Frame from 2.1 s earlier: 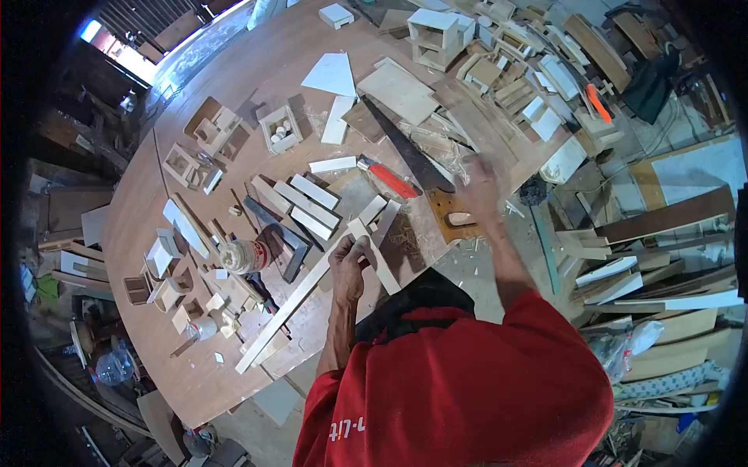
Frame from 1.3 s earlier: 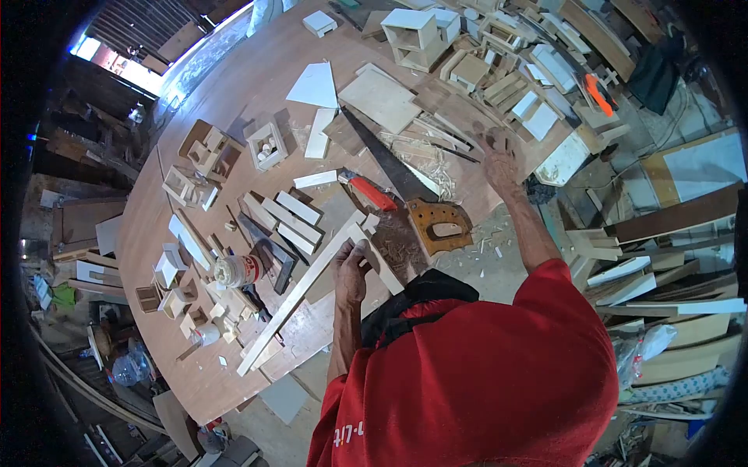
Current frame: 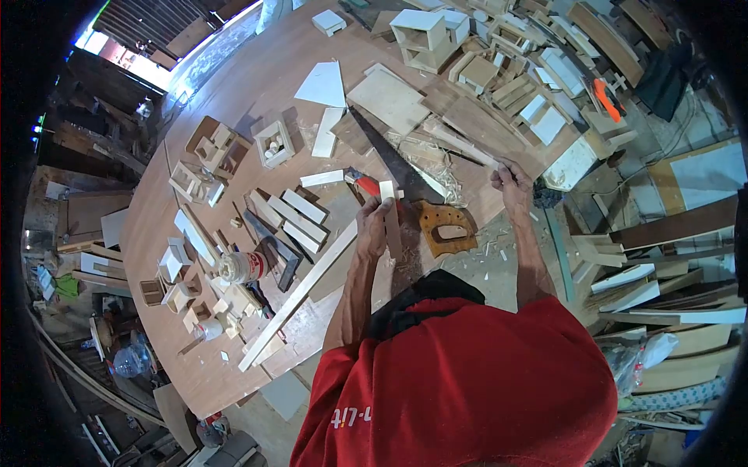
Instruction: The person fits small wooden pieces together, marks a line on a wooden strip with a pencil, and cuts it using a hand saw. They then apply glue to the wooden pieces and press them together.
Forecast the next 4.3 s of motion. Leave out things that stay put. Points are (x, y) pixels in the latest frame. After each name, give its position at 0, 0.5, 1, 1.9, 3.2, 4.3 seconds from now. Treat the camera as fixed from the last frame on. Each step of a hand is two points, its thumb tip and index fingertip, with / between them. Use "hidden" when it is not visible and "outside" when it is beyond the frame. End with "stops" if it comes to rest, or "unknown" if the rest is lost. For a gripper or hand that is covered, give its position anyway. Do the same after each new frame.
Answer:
thick short wooden strip: (392, 219) (369, 222) (389, 212) (400, 229) (407, 227) (404, 233)
thin wooden strip: (462, 144) (453, 149) (461, 200) (417, 199) (433, 203) (428, 207)
left hand: (389, 200)/(394, 201) (371, 203)/(373, 204) (389, 201)/(393, 196) (397, 207)/(399, 199) (414, 210)/(415, 207) (407, 220)/(411, 212)
right hand: (501, 166)/(496, 160) (502, 162)/(503, 154) (453, 160)/(441, 160) (427, 208)/(422, 195) (426, 212)/(423, 199) (422, 216)/(414, 202)

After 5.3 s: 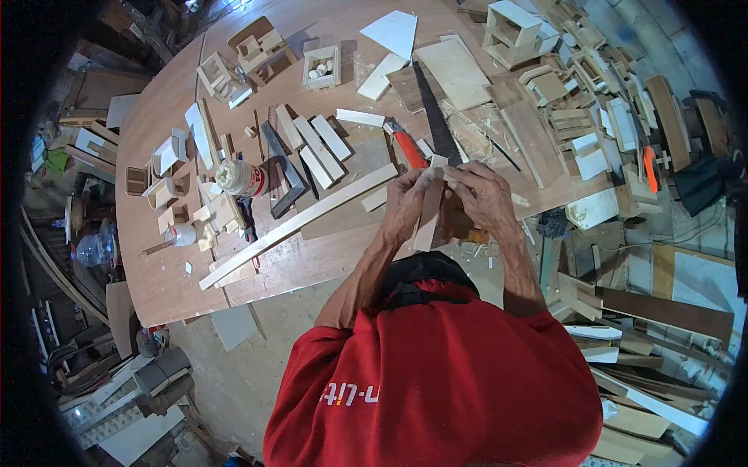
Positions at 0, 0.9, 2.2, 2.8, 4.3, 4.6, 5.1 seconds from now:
thick short wooden strip: (430, 204) (416, 205) (378, 160) (338, 169) (322, 170) (310, 168) (312, 170)
thin wooden strip: (458, 177) (449, 179) (453, 150) (406, 144) (391, 149) (382, 147) (387, 153)
dark pencil: (501, 151) (501, 151) (501, 151) (501, 151) (473, 170) (436, 211) (370, 226)
left hand: (432, 172)/(441, 181) (417, 177)/(423, 178) (361, 168)/(381, 179) (337, 180)/(353, 184) (340, 190)/(341, 205) (329, 191)/(333, 203) (331, 193)/(336, 203)
right hand: (457, 184)/(448, 171) (440, 183)/(433, 163) (408, 181)/(397, 148) (373, 193)/(350, 182) (474, 183)/(473, 167) (422, 198)/(417, 193) (360, 219)/(357, 206)

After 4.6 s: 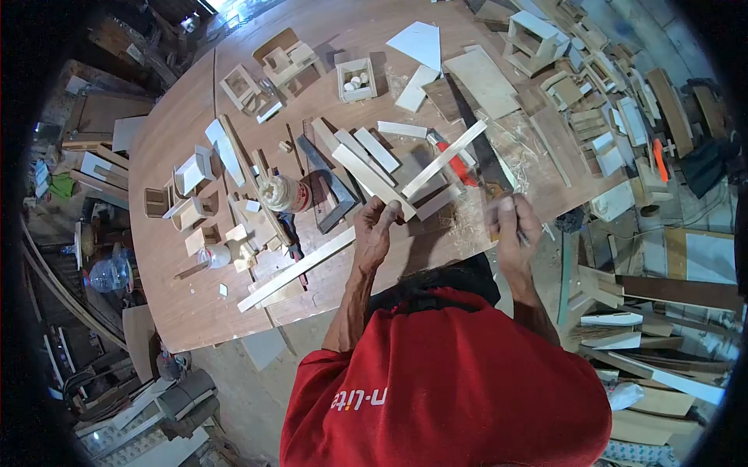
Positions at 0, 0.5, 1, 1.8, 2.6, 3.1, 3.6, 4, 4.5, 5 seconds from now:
thick short wooden strip: (374, 181) (377, 183) (375, 181) (381, 183) (392, 193) (371, 211) (389, 201) (392, 185) stops
thin wooden strip: (444, 159) (451, 165) (449, 163) (450, 166) (444, 204) (434, 182) (453, 176) (447, 172) (444, 179) (388, 207)
dark pencil: (514, 217) (449, 234) (454, 228) (447, 229) (450, 203) (461, 202) (463, 199) (464, 197) (460, 204) (462, 196)
left hand: (396, 203)/(398, 215) (400, 205)/(402, 214) (398, 202)/(399, 215) (400, 203)/(399, 216) (407, 217)/(411, 221) (394, 210)/(394, 199) (391, 208)/(392, 197) (380, 186)/(381, 185) (393, 188)/(390, 193) (385, 187)/(392, 189)
right hand: (498, 206)/(492, 202) (436, 228)/(432, 217) (447, 221)/(439, 210) (439, 221)/(432, 211) (445, 216)/(439, 199) (445, 201)/(450, 194) (431, 195)/(433, 192) (448, 196)/(455, 190) (449, 201)/(454, 192) (458, 207)/(457, 188)

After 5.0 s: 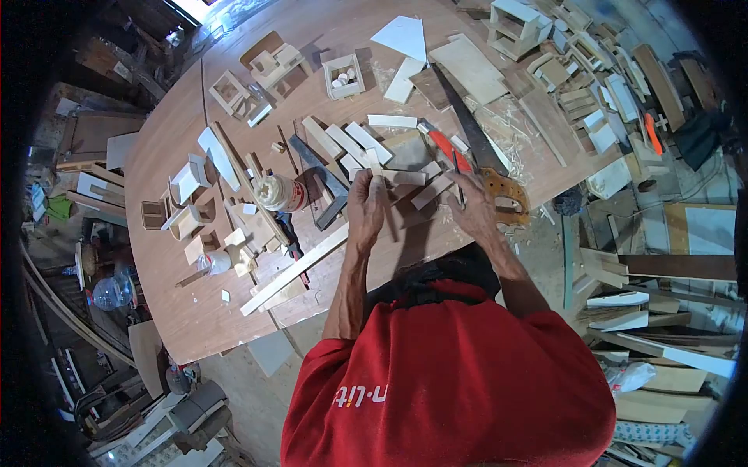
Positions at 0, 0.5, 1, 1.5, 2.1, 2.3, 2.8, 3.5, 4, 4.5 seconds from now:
thick short wooden strip: (394, 177) (394, 177) (382, 180) (370, 165) stops
thin wooden strip: (383, 196) (376, 213) (366, 214) (377, 219) (374, 216) (366, 221) (354, 223) (399, 221) (416, 221) (421, 224)
dark pencil: (457, 181) (442, 163) (417, 176) (404, 151) (441, 178) (431, 183) (428, 185) (465, 190) (501, 184) (518, 160)
long pale wooden strip: (330, 243) (330, 243) (330, 243) (330, 243) (330, 243) (318, 247) stops
left hand: (379, 176)/(386, 179) (375, 220)/(369, 209) (366, 224)/(358, 218) (388, 222)/(377, 211) (368, 227)/(364, 205) (364, 230)/(360, 212) (352, 233)/(341, 218) (418, 214)/(415, 200) (434, 217)/(429, 209) (444, 220)/(442, 206)
right hand: (453, 192)/(452, 173) (447, 188)/(436, 162) (416, 198)/(412, 176) (404, 162)/(397, 148) (436, 190)/(434, 173) (425, 198)/(423, 180) (428, 206)/(423, 184) (469, 198)/(473, 190) (498, 184)/(501, 177) (520, 168)/(522, 162)

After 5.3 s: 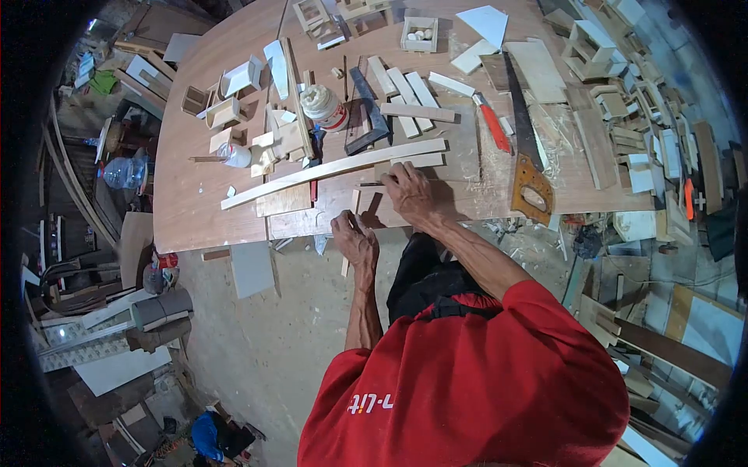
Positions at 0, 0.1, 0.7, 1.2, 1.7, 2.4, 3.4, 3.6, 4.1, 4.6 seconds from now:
thick short wooden strip: (417, 112) (417, 112) (417, 112) (417, 112) (417, 112) (417, 112) hidden hidden (406, 88) hidden
thin wooden strip: (351, 230) (356, 229) (444, 175) (461, 163) (461, 162) (388, 169) (392, 103) (390, 110) (379, 98) (385, 106)
dark pencil: (376, 184) (391, 181) stops
hand saw with wooden handle: (526, 139) (526, 139) (525, 140) (524, 144) (542, 142) (532, 141) stops
short white wooden strip: (422, 91) (422, 91) (422, 91) (422, 91) (422, 91) (422, 91) (422, 91) (420, 79) (393, 67) (395, 66)
medium white wooden strip: (409, 97) (409, 97) (409, 97) (409, 97) (409, 97) (409, 97) (409, 97) (407, 82) (392, 79) (392, 76)
short white wooden strip: (407, 120) (407, 120) (407, 120) (407, 120) (407, 120) (407, 120) (413, 99) (410, 97) (403, 88) (396, 79)
left hand: (355, 217)/(349, 214) (363, 215)/(357, 211) (465, 176)/(465, 164) (484, 164)/(482, 152) (482, 163)/(479, 152) (394, 166)/(389, 153) (399, 103)/(392, 103) (397, 100)/(393, 100) (388, 84)/(389, 81) (389, 89)/(391, 89)
right hand: (392, 190)/(389, 184) (412, 188)/(408, 179) (513, 207)/(528, 191) (520, 197)/(534, 191) (535, 193)/(546, 191) (447, 129)/(456, 111) (426, 122)/(437, 86) (429, 114)/(438, 82) (404, 76)/(399, 55) (415, 90)/(414, 59)

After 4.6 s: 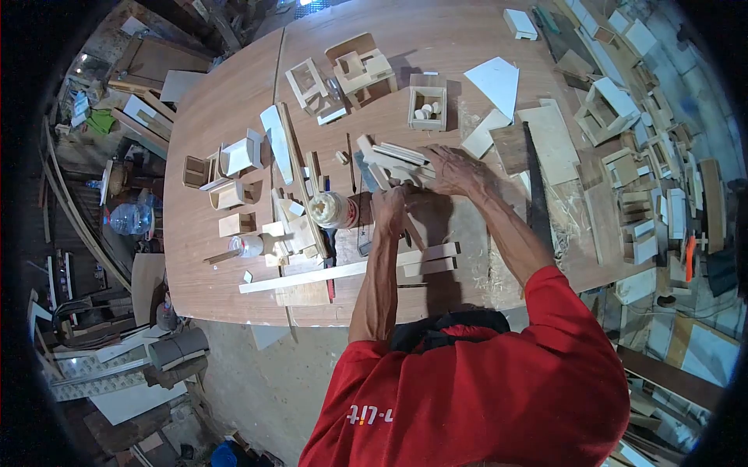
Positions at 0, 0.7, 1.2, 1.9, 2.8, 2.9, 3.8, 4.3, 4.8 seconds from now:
thin wooden strip: (395, 204) (400, 222) (388, 255) (378, 264) (437, 272) (443, 271) (453, 271) (449, 265) (446, 264)
hand saw with wooden handle: (539, 215) (539, 215) (539, 215) (539, 215) (541, 221) (539, 219) (553, 242) (500, 304) (497, 309)
short flat wooden piece: (429, 266) (429, 266) (427, 269) (420, 197) (417, 189) stops
short white wooden strip: (406, 176) (417, 182) (416, 192) hidden hidden hidden hidden hidden hidden
left hand: (399, 188)/(400, 182) (413, 222)/(407, 211) (393, 256)/(391, 246) (377, 267)/(374, 257) (460, 273)/(463, 263) (463, 275)/(466, 262) (469, 275)/(474, 262) (473, 270)/(480, 255) (477, 267)/(482, 253)
right hand: (425, 186)/(423, 146) (451, 187)/(453, 174) (449, 279)/(448, 265) (440, 214)/(439, 197) (523, 284)/(535, 270) (526, 294)/(541, 281) (546, 336)/(547, 335) (508, 381)/(509, 385) (502, 386)/(508, 384)

